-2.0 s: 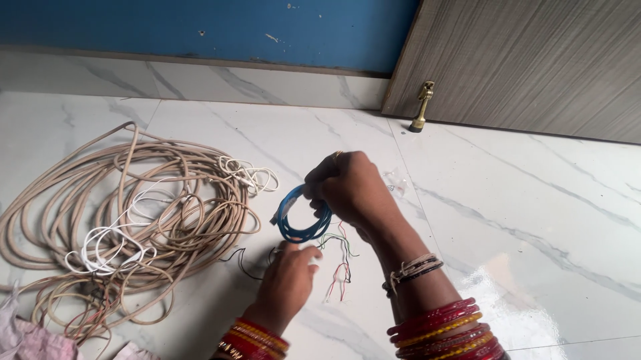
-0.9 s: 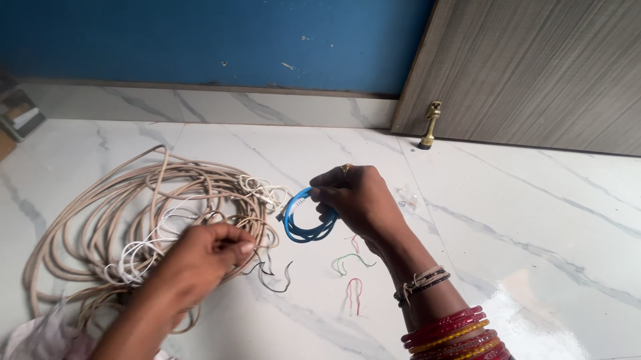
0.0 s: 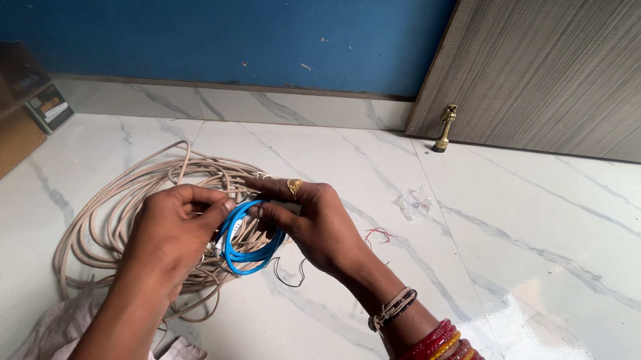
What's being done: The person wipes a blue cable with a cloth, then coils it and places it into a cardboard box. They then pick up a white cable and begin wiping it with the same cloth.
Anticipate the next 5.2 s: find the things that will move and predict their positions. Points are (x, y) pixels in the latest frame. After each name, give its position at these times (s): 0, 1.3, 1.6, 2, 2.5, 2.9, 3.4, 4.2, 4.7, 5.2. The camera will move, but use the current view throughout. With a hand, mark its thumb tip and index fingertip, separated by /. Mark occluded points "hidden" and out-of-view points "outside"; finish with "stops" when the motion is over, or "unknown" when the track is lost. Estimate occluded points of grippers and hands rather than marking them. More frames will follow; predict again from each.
blue coiled cable: (251, 238) (260, 229) (263, 233) (267, 241) (261, 246) (260, 246) (252, 259) (268, 258) (270, 257) (262, 264)
black twist tie: (238, 200) (224, 182) (226, 182) hidden hidden hidden (238, 217) (246, 221) (250, 223) (249, 228)
left hand: (228, 202)/(226, 203) (217, 210)/(229, 209) (238, 202)/(250, 201) (250, 233)/(258, 199) (270, 241)/(271, 223) (252, 234)/(256, 224) (239, 205)/(222, 209) (223, 223)/(235, 212) (238, 238)/(243, 211) (231, 227)/(243, 218)
right hand: (257, 209)/(248, 184) (270, 202)/(261, 193) (273, 202)/(265, 197) (273, 216)/(270, 206) (273, 217)/(267, 212) (269, 214)/(261, 214) (253, 223)/(247, 223) (260, 232)/(252, 225) (265, 224)/(257, 221) (261, 231)/(257, 227)

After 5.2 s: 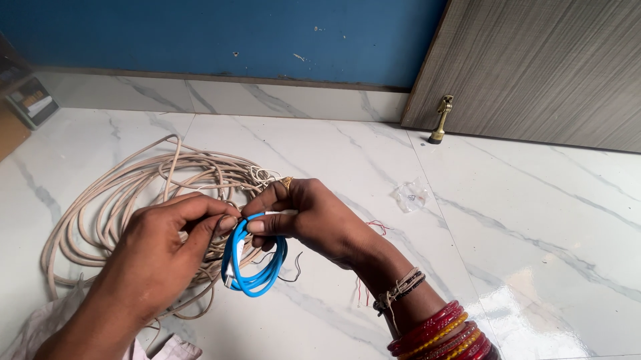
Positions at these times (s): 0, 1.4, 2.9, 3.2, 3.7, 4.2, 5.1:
blue coiled cable: (254, 256) (257, 252) (264, 271) (258, 270) (258, 267) (259, 259) (256, 267)
black twist tie: (241, 220) (243, 222) (242, 245) (240, 241) (238, 240) (241, 227) (235, 237)
left hand: (223, 219)/(235, 210) (222, 231)/(230, 210) (227, 258)/(230, 241) (223, 243)/(226, 238) (223, 231)/(214, 237) (203, 242)/(222, 215) (212, 237)/(214, 226)
right hand: (253, 223)/(249, 219) (252, 229)/(251, 224) (253, 247)/(249, 241) (244, 244)/(244, 238) (249, 247)/(247, 240) (253, 231)/(250, 225) (246, 244)/(243, 238)

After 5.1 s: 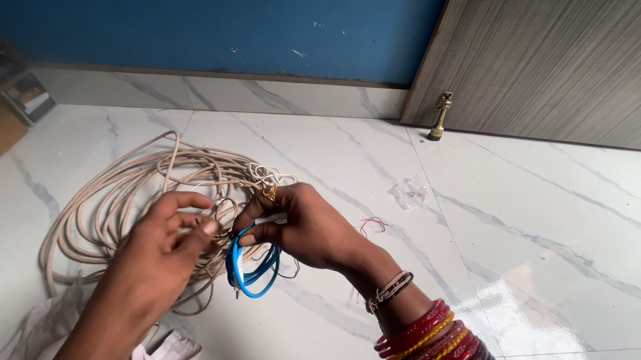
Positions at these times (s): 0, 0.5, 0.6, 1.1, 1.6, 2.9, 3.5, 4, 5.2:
blue coiled cable: (253, 262) (257, 260) (260, 263) (248, 250) (246, 255) (240, 238) (240, 244) (249, 224) (240, 220)
black twist tie: (232, 232) (235, 235) (238, 238) (223, 228) (229, 227) (220, 222) (216, 190) hidden (237, 193)
left hand: (210, 233)/(211, 222) (216, 257)/(218, 236) (218, 261)/(219, 237) (221, 233)/(221, 250) (221, 225)/(214, 224) (204, 241)/(203, 239) (228, 213)/(203, 193) (262, 242)/(244, 189) (233, 203)/(221, 181)
right hand: (243, 239)/(241, 233) (246, 235)/(243, 230) (250, 239)/(247, 231) (246, 231)/(234, 222) (242, 233)/(242, 222) (242, 226)/(233, 224) (245, 208)/(247, 206) (262, 204)/(257, 196) (256, 196)/(244, 183)

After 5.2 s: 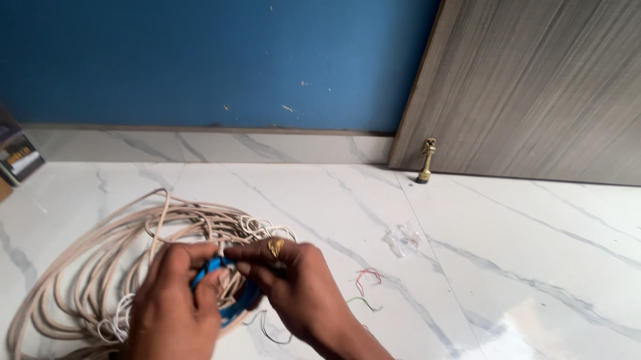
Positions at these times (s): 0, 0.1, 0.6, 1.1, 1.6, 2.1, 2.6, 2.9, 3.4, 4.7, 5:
blue coiled cable: (226, 288) (218, 278) (227, 271) (160, 222) (106, 165) outside stops
black twist tie: (223, 261) (223, 248) (236, 245) (174, 201) hidden hidden hidden hidden hidden hidden hidden
white cable: (118, 320) (118, 320) (118, 320) (118, 320) (118, 320) (118, 320) (265, 302) (260, 308) (226, 290) (163, 221) (130, 243)
left hand: (219, 270)/(207, 247) (219, 262)/(205, 237) (208, 251)/(204, 240) (158, 241)/(132, 201) (158, 191)/(152, 176) (241, 274)/(245, 269) (249, 336)/(250, 321) (248, 336)/(250, 320) (230, 289)/(233, 283) (164, 283)/(169, 222) (172, 254)/(182, 253)
right hand: (242, 266)/(231, 251) (244, 254)/(235, 239) (247, 269)/(247, 243) (192, 239)/(223, 194) (186, 199)/(196, 185) (259, 276)/(257, 269) (293, 310)/(276, 311) (290, 313)/(280, 319) (271, 293)/(244, 270) (193, 213)/(164, 200) (200, 224)/(196, 206)

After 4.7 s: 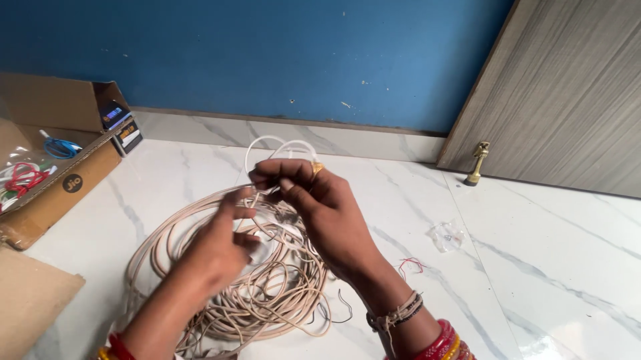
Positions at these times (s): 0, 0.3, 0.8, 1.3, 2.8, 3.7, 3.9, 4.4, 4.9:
white cable: (272, 185) (250, 199) (247, 254) (238, 244) (262, 270) (273, 255) (274, 258) (267, 245) (266, 244)
pale pink cloth: (251, 315) (251, 315) (251, 315) (251, 315) (251, 315) (162, 303) (201, 278) (252, 280) (226, 256)
left hand: (248, 244)/(251, 195) (258, 219)/(263, 221) (241, 252)/(242, 237) (232, 246)/(234, 244) (216, 300)/(210, 300) (221, 298)/(217, 290) (210, 263)/(205, 260) (261, 268)/(265, 268) (220, 259)/(207, 244)
right hand: (287, 183)/(265, 171) (288, 195)/(280, 181) (270, 251)/(256, 221) (323, 172)/(314, 163) (259, 271)/(269, 275) (271, 296)/(261, 248) (276, 285)/(272, 236) (279, 272)/(278, 263) (273, 258)/(271, 256)

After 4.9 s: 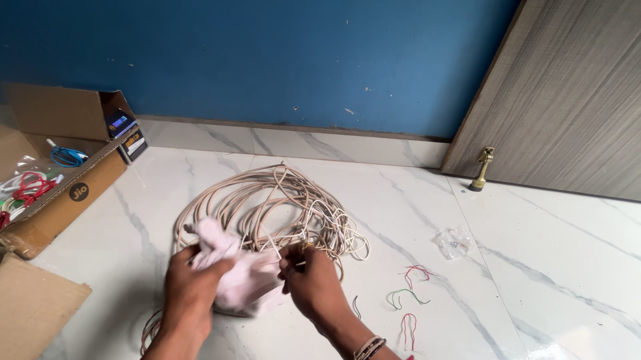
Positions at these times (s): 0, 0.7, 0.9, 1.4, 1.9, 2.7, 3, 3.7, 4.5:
white cable: (275, 250) (278, 251) (284, 249) (300, 266) (303, 234) (313, 221) (314, 234) (295, 221) (295, 215)
pale pink cloth: (238, 270) (263, 254) (238, 266) (266, 273) (262, 272) (253, 259) (265, 273) (261, 267) (257, 258)
left hand: (230, 263)/(216, 248) (253, 255)/(249, 250) (227, 247)/(202, 261) (264, 242)/(273, 239) (275, 256)/(271, 245) (249, 238)/(248, 232) (272, 252)/(270, 244) (267, 249)/(267, 242) (264, 239)/(265, 231)
right hand: (282, 263)/(281, 261) (286, 266)/(282, 274) (294, 260)/(289, 261) (284, 266)/(280, 262) (286, 279)/(287, 263) (267, 292)/(268, 284) (276, 278)/(278, 279) (276, 272)/(279, 279) (277, 271)/(278, 278)

